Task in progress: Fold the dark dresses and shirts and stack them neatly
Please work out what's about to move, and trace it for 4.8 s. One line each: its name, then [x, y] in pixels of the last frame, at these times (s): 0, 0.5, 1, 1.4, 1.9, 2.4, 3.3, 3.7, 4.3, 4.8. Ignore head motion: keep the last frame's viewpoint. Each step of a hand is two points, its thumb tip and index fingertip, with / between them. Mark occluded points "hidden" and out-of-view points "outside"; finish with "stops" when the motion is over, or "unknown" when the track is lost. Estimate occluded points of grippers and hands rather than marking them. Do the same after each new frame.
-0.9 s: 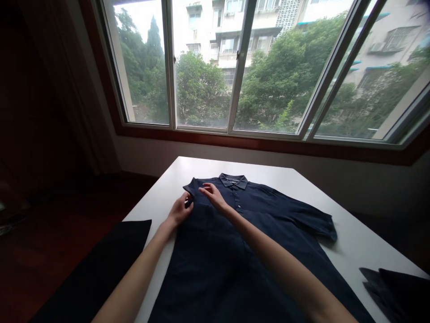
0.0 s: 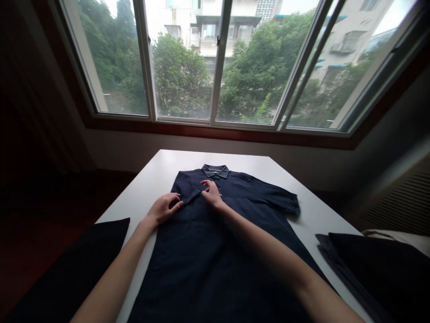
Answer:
right hand: [206, 192]/[202, 184] [288, 194]/[289, 188] [287, 194]/[293, 193] [282, 182]/[285, 177] [258, 203]/[255, 194] [262, 207]/[257, 205] [277, 197]/[275, 197] [280, 206]/[277, 204] [239, 196]/[243, 191] [250, 187]/[248, 185]

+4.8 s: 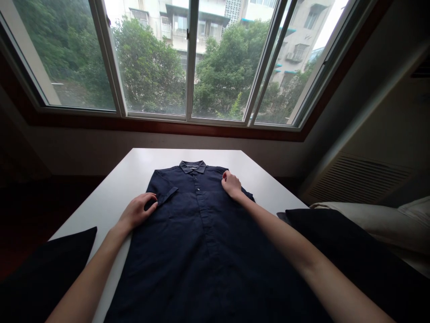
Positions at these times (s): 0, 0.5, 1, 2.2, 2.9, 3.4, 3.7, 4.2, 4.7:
left hand: [158, 204]/[158, 201] [158, 204]/[158, 201] [157, 204]/[157, 202] [158, 204]/[157, 202] [157, 204]/[157, 202] [157, 204]/[157, 201] [157, 204]/[156, 195] [155, 200]/[146, 188] [126, 297]/[117, 257]
right hand: [224, 179]/[223, 178] [224, 184]/[223, 179] [226, 185]/[229, 179] [253, 196]/[254, 199] [240, 194]/[243, 197] [240, 196]/[243, 198] [239, 194]/[242, 198] [239, 193]/[240, 196] [217, 192]/[218, 191]

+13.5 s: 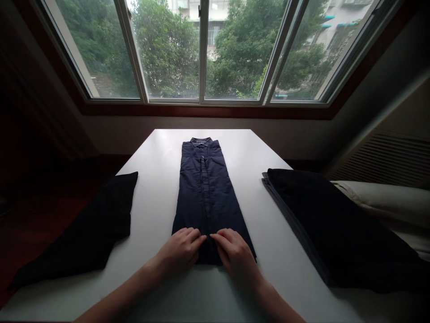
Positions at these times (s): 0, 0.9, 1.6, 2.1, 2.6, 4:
navy short-sleeved button shirt: [207, 197] [207, 201] [206, 198] [208, 208] [208, 226] [208, 192]
left hand: [196, 247]/[206, 240] [188, 270]/[202, 252] [187, 250]/[199, 242] [186, 280]/[203, 273] outside [194, 157]/[191, 156]
right hand: [220, 241]/[210, 238] [237, 273]/[218, 244] [235, 249]/[215, 239] [255, 281]/[229, 279] outside [211, 153]/[210, 155]

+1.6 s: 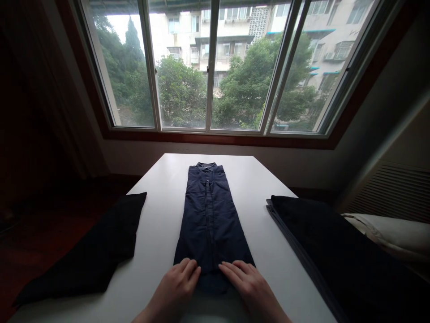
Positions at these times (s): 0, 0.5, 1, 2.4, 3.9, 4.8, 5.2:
navy short-sleeved button shirt: [210, 223] [212, 232] [212, 251] [211, 212] stops
left hand: [188, 278]/[202, 270] [187, 311]/[205, 305] outside [200, 180]/[197, 179] [187, 189]/[188, 187] [170, 188]/[170, 187] [174, 187]/[174, 185]
right hand: [239, 280]/[218, 266] [259, 312]/[231, 307] outside [216, 177]/[215, 179] [228, 187]/[227, 185] [244, 188]/[243, 185] [247, 189]/[246, 187]

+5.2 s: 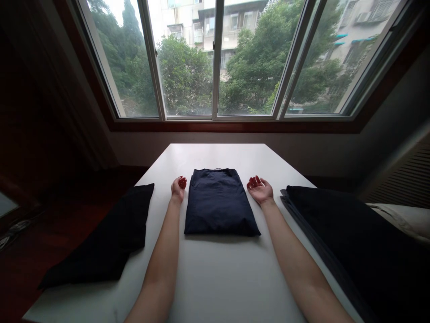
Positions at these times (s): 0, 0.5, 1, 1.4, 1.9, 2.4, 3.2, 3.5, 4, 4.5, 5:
left hand: [181, 178]/[182, 177] [180, 179]/[181, 178] [179, 179]/[180, 178] [180, 179]/[180, 178] [179, 180]/[180, 178] [180, 180]/[180, 179] [185, 223]/[183, 224] [187, 232]/[183, 232] [186, 231]/[184, 234] [184, 234]/[183, 231] [222, 221]/[219, 207]
right hand: [259, 180]/[258, 177] [257, 180]/[256, 177] [255, 179]/[255, 177] [255, 179]/[255, 177] [254, 179]/[254, 177] [253, 179]/[253, 177] [255, 221]/[256, 217] [258, 230]/[260, 225] [257, 232]/[259, 227] [263, 238]/[258, 233] [226, 221]/[224, 208]

